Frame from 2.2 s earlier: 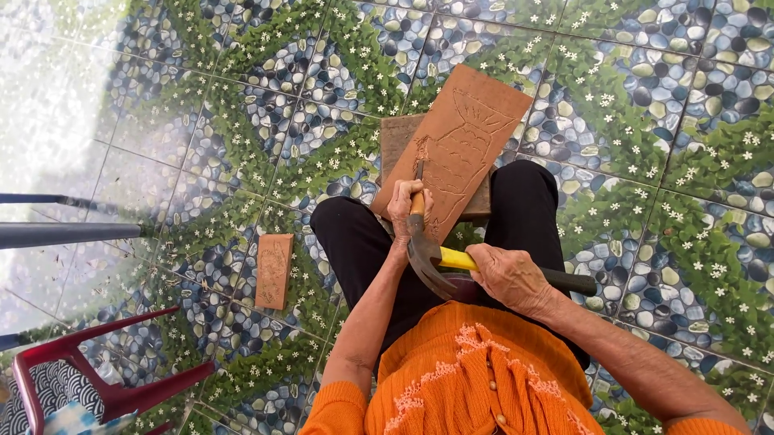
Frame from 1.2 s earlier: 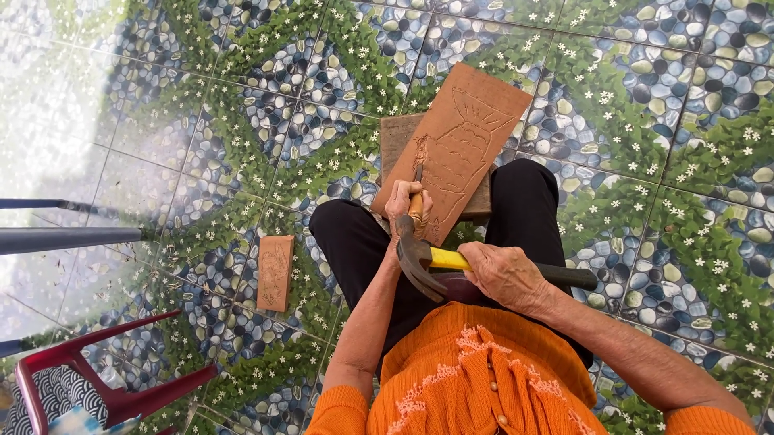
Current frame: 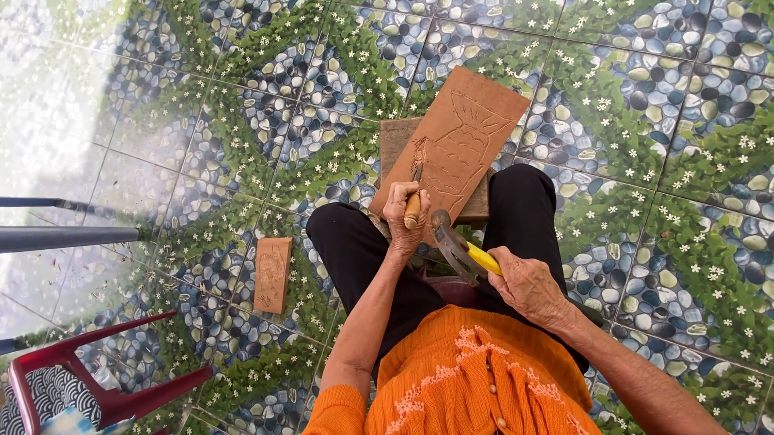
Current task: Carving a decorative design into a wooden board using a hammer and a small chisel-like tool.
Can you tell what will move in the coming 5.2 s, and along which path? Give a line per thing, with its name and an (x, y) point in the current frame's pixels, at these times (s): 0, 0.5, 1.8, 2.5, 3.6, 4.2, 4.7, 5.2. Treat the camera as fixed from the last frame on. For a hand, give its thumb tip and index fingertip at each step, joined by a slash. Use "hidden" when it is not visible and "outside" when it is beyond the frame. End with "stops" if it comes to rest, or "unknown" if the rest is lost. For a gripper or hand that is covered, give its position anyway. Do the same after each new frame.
claw hammer with yellow and black handle: (486, 261) (487, 261) (483, 256) (483, 265) (461, 253) (545, 204) (543, 114) (561, 168)
small wooden-handled chisel: (415, 197) (420, 198) (412, 187) (412, 195) (414, 187) (353, 186) (375, 196) (369, 192)
large wooden board with fish carving: (450, 152) (450, 152) (450, 152) (450, 152) (450, 152) (450, 152) (451, 153) (454, 172)
left hand: (423, 189)/(417, 189) (430, 193)/(428, 190) (421, 178)/(419, 178) (421, 189)/(416, 185) (422, 183)/(418, 181) (364, 168)/(363, 174) (386, 203)/(381, 188) (375, 201)/(376, 187)
right hand: (490, 270)/(491, 261) (488, 273)/(492, 263) (484, 264)/(485, 252) (485, 274)/(484, 262) (458, 263)/(461, 252) (529, 196)/(529, 202) (532, 103)/(536, 100) (547, 153)/(548, 152)

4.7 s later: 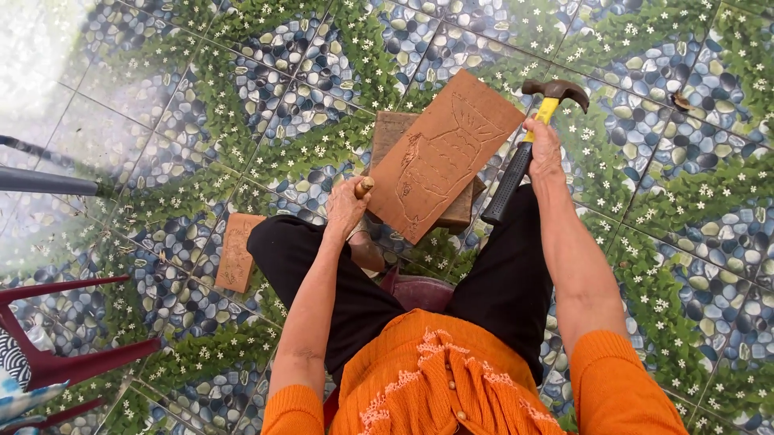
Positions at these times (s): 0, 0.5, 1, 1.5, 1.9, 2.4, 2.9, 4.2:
claw hammer with yellow and black handle: (533, 133) (544, 187) (548, 200) (566, 254) (570, 252) (566, 251) (457, 289) (428, 271)
small wooden-handled chisel: (362, 187) (356, 182) (338, 169) (380, 184) (391, 192) (393, 193) (399, 203) (393, 200)
large wooden board with fish carving: (443, 156) (443, 175) stops
left hand: (371, 195)/(368, 180) (360, 192)/(363, 178) (362, 161)/(346, 163) (393, 185)/(391, 176) (401, 194)/(407, 185) (403, 197)/(405, 183) (410, 202)/(411, 193) (405, 202)/(405, 194)
right hand: (525, 120)/(529, 118) (533, 171)/(534, 170) (539, 189)/(540, 186) (565, 228)/(549, 244) (573, 227)/(555, 241) (569, 228)/(551, 241) (450, 292)/(440, 280) (420, 274)/(420, 261)

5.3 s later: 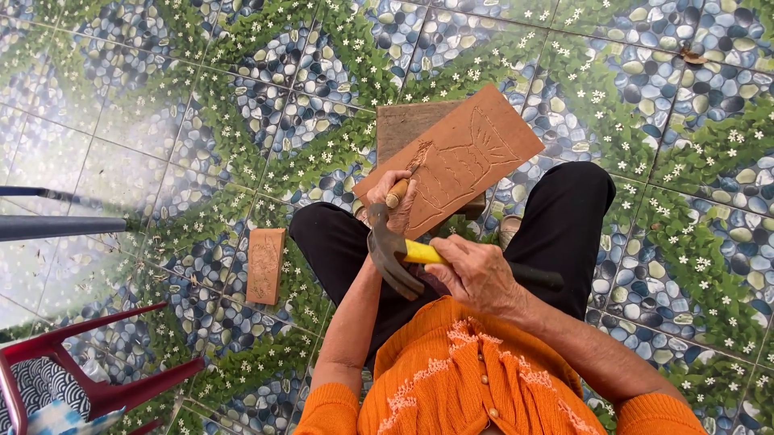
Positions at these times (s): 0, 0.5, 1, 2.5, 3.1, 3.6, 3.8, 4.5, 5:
claw hammer with yellow and black handle: (438, 255) (433, 247) (442, 248) (460, 253) (495, 226) (493, 247) (462, 249) (461, 269) (452, 251)
right hand: (428, 261)/(427, 248) (422, 254)/(426, 243) (434, 253)/(435, 242) (453, 259)/(453, 245) (494, 231)/(486, 251) (481, 247)/(478, 235) (460, 251)/(458, 241) (456, 273)/(454, 260) (448, 257)/(449, 244)

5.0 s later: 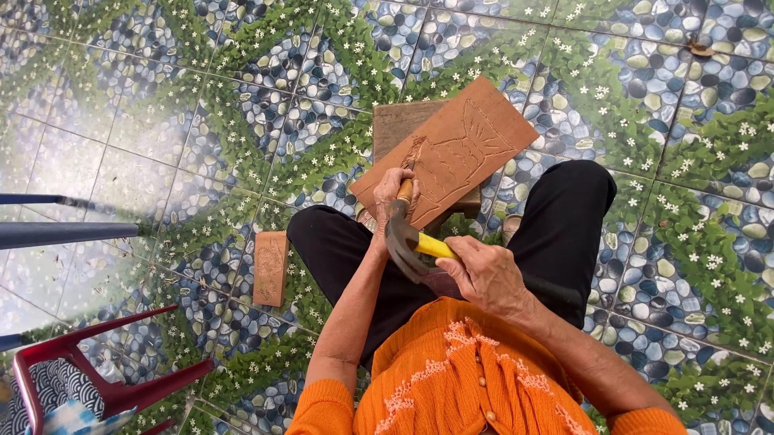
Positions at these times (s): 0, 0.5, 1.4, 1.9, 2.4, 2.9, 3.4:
claw hammer with yellow and black handle: (445, 251) (448, 250) (516, 219) (525, 220) (529, 219) (506, 210) (491, 193)
small wooden-handled chisel: (408, 182) (409, 178) (388, 165) (402, 155) (409, 153) (425, 145) (433, 144)
left hand: (413, 181)/(412, 179) (415, 177)/(412, 172) (403, 163)/(399, 157) (422, 155)/(413, 147) (428, 154)/(416, 148) (435, 157)/(426, 145) (442, 156)/(431, 148)
right hand: (440, 258)/(442, 245) (441, 259)/(444, 246) (515, 221)/(501, 237) (527, 221)/(510, 236) (530, 220)/(514, 237) (503, 214)/(488, 208) (489, 197)/(478, 189)

